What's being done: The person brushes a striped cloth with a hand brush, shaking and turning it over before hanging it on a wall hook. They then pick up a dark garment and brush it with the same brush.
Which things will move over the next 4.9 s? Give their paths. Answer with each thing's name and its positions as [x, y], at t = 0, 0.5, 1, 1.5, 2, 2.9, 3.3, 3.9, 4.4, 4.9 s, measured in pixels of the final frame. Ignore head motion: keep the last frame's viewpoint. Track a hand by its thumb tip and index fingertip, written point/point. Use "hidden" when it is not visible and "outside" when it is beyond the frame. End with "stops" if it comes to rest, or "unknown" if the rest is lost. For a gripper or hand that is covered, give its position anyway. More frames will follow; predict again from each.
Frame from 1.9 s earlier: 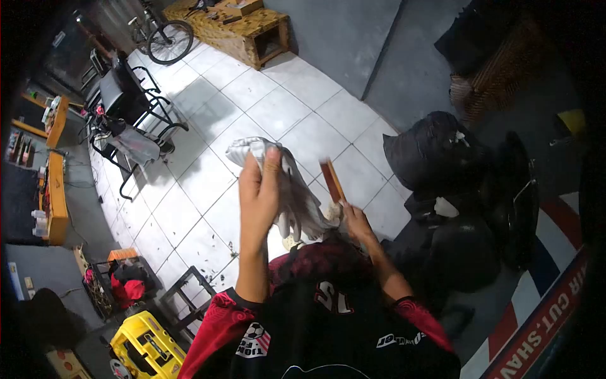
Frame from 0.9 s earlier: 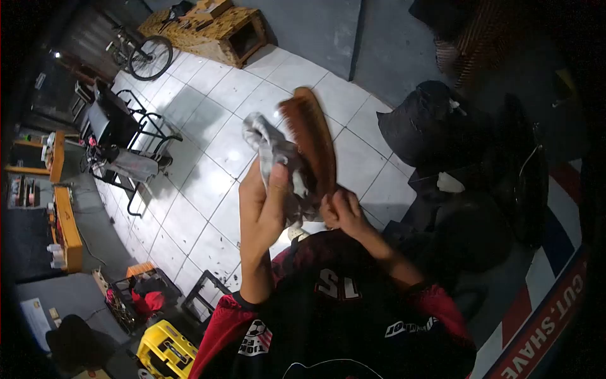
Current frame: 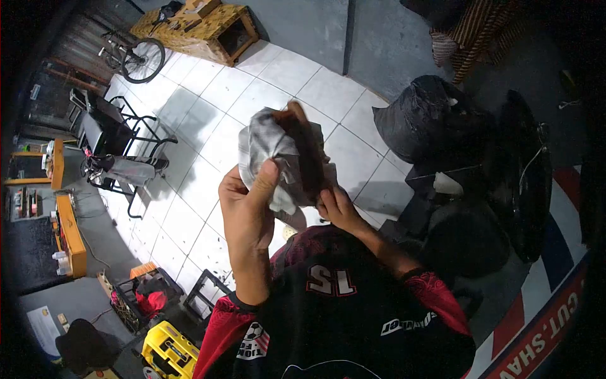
grey and white striped cloth: [279, 166] [267, 193] [236, 205] [260, 199] [241, 199] [266, 180] [281, 200] [290, 204] [281, 206] [265, 212]
wooden hand brush: [306, 152] [347, 164] [319, 197] [304, 136] [348, 204] [343, 188] [291, 173] [321, 156] [342, 209] [272, 188]
left hand: [262, 164]/[269, 159] [230, 186]/[241, 187] [201, 194]/[215, 185] [224, 199]/[236, 191] [176, 213]/[187, 200] [228, 181]/[238, 163] [258, 168]/[266, 166] [254, 209]/[263, 192] [227, 206]/[229, 188] [223, 182]/[228, 167]
right hand: [324, 193]/[323, 193] [351, 194]/[350, 198] [334, 218]/[338, 213] [324, 192]/[314, 203] [357, 216]/[364, 216] [354, 204]/[357, 206] [317, 209]/[317, 210] [347, 187]/[344, 200] [345, 215]/[353, 216] [309, 214]/[310, 223]

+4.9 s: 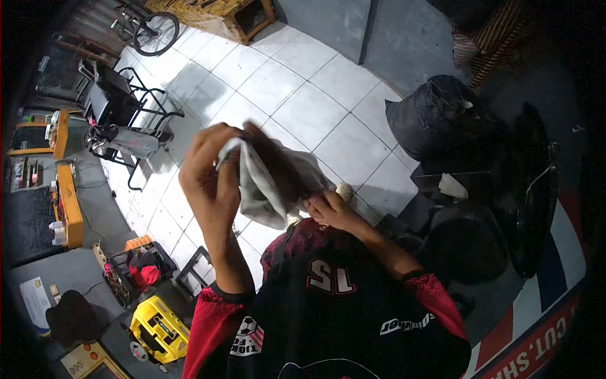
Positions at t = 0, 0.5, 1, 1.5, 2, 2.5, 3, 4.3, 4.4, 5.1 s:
grey and white striped cloth: [270, 188] [239, 180] [230, 178] [249, 184] [226, 205] [268, 197] [262, 207] [244, 178] [235, 183] [230, 203]
wooden hand brush: [277, 166] [336, 177] [285, 178] [302, 142] [341, 197] [293, 138] [346, 189] [273, 151] [299, 171] [271, 182]
left hand: [227, 151]/[234, 135] [167, 154]/[179, 143] [159, 164]/[162, 153] [201, 165]/[207, 157] [149, 187]/[159, 176] [235, 164]/[240, 162] [224, 169]/[231, 170] [182, 172]/[182, 166] [164, 178]/[159, 172] [161, 190]/[148, 182]
right hand: [314, 197]/[314, 207] [350, 190]/[354, 194] [314, 199]/[318, 195] [332, 182]/[330, 189] [354, 206]/[353, 203] [319, 194]/[316, 188] [355, 198]/[363, 204] [307, 184]/[310, 186] [323, 191]/[329, 193] [310, 202]/[313, 202]

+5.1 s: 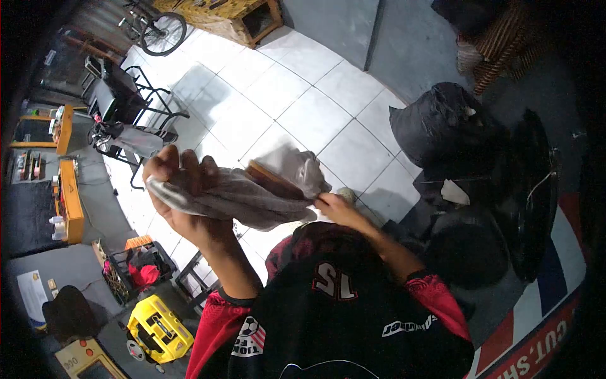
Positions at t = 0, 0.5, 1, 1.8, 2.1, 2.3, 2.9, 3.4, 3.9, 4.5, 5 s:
grey and white striped cloth: [246, 194] [255, 184] [243, 190] [262, 198] [276, 196] [253, 203] [277, 207] [254, 225] [272, 221] [270, 228] [242, 242]
wooden hand brush: [278, 182] [360, 160] [337, 197] [349, 202] [312, 154] [271, 185] [309, 148] [338, 205] [285, 191] [350, 172] [330, 204]
left hand: [177, 178]/[164, 170] [151, 174]/[151, 163] [131, 194]/[145, 193] [128, 231]/[157, 238] [160, 220]/[186, 231] [131, 227]/[156, 236] [137, 235]/[159, 247] [101, 256]/[133, 275] [129, 252]/[170, 274] [135, 289]/[168, 293] [101, 271]/[140, 286]
right hand: [317, 203]/[319, 203] [371, 181]/[371, 190] [342, 206]/[348, 204] [357, 205]/[365, 208] [343, 184]/[341, 193] [313, 203]/[310, 201] [345, 178]/[340, 191] [351, 206]/[361, 208] [326, 190]/[327, 204] [363, 182]/[372, 186] [344, 209]/[358, 212]

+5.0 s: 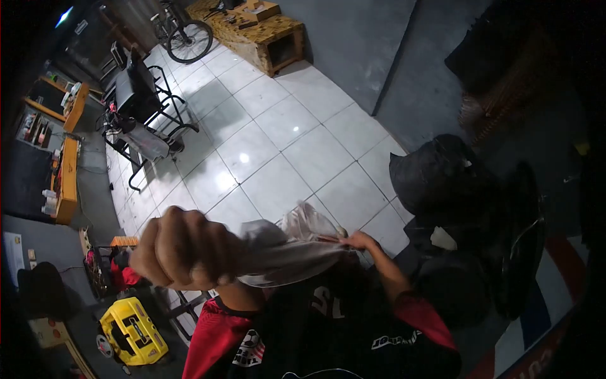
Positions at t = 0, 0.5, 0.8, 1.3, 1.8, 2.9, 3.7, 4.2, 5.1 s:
grey and white striped cloth: [289, 251] [302, 241] [300, 252] [275, 243] [240, 236] [308, 211] [320, 208] [272, 222] [267, 208]
wooden hand brush: [327, 239] [318, 198] [296, 240] [319, 191] [339, 238] [343, 164] [346, 159] [351, 238] [342, 227]
left hand: [142, 257]/[175, 279] [183, 258]/[204, 278] [191, 267]/[209, 283] [169, 219]/[197, 240] [141, 194]/[163, 206] [284, 184]/[290, 181] [287, 168]/[292, 161] [178, 193]/[194, 176] [213, 156]/[219, 156]
right hand: [340, 245]/[352, 249] [346, 221]/[347, 234] [321, 238]/[334, 245] [342, 217]/[343, 230] [346, 241]/[356, 247] [355, 208]/[349, 225] [358, 204]/[353, 223] [356, 244]/[365, 249] [350, 239]/[356, 242]

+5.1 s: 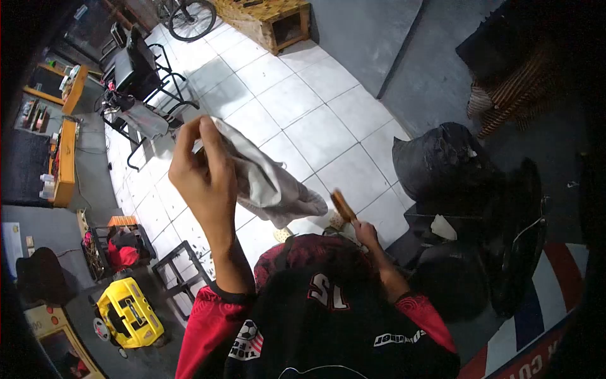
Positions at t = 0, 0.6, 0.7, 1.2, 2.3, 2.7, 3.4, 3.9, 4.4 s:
grey and white striped cloth: [267, 180] [275, 166] [278, 170] [309, 176] [276, 155] [273, 153] [264, 179] [222, 166] [230, 185]
wooden hand brush: [344, 208] [314, 204] [329, 206] [386, 108] [348, 209] [307, 145] [310, 152] [334, 220] [291, 156]
left hand: [209, 121]/[215, 122] [228, 116]/[244, 120] [230, 122]/[246, 127] [282, 144]/[284, 146] [227, 118]/[247, 114] [252, 111]/[273, 113] [218, 121]/[225, 115] [163, 120]/[168, 106] [194, 160]/[195, 151]
right hand: [351, 221]/[356, 224] [329, 220]/[335, 221] [337, 219]/[344, 219] [339, 172]/[352, 173] [353, 222]/[359, 230] [325, 192]/[317, 197] [327, 191]/[325, 200] [342, 228]/[348, 227] [317, 189]/[319, 180]

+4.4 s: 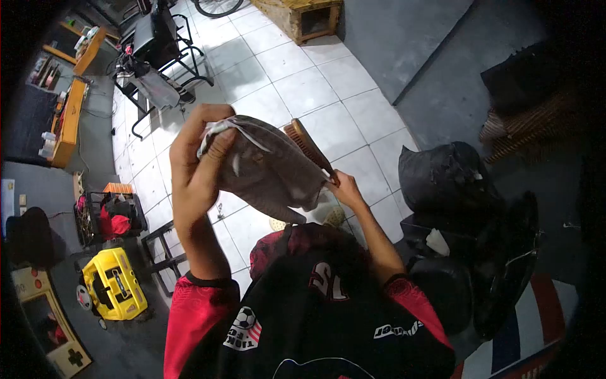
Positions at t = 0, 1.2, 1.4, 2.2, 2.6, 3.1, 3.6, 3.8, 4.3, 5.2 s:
grey and white striped cloth: [268, 169] [291, 207] [316, 187] [348, 139] [342, 127] [323, 136] [346, 167] [352, 144] [347, 161] [330, 140]
wooden hand brush: [309, 148] [366, 165] [388, 126] [344, 204] [355, 177] [325, 196] [385, 124] [336, 184] [365, 200] [367, 168]
left hand: [232, 134]/[234, 125] [230, 195]/[234, 191] [282, 179]/[295, 184] [324, 109]/[330, 99] [306, 85]/[313, 73] [284, 65]/[293, 56] [335, 125]/[332, 127] [346, 112]/[346, 112] [306, 99]/[318, 86] [273, 113]/[300, 82]
right hand: [329, 185]/[333, 176] [366, 199]/[370, 210] [359, 173]/[353, 176] [341, 214]/[346, 202] [371, 204]/[368, 211] [338, 218]/[339, 213] [380, 175]/[370, 180] [340, 200]/[339, 193] [366, 218]/[366, 220] [366, 198]/[360, 209]

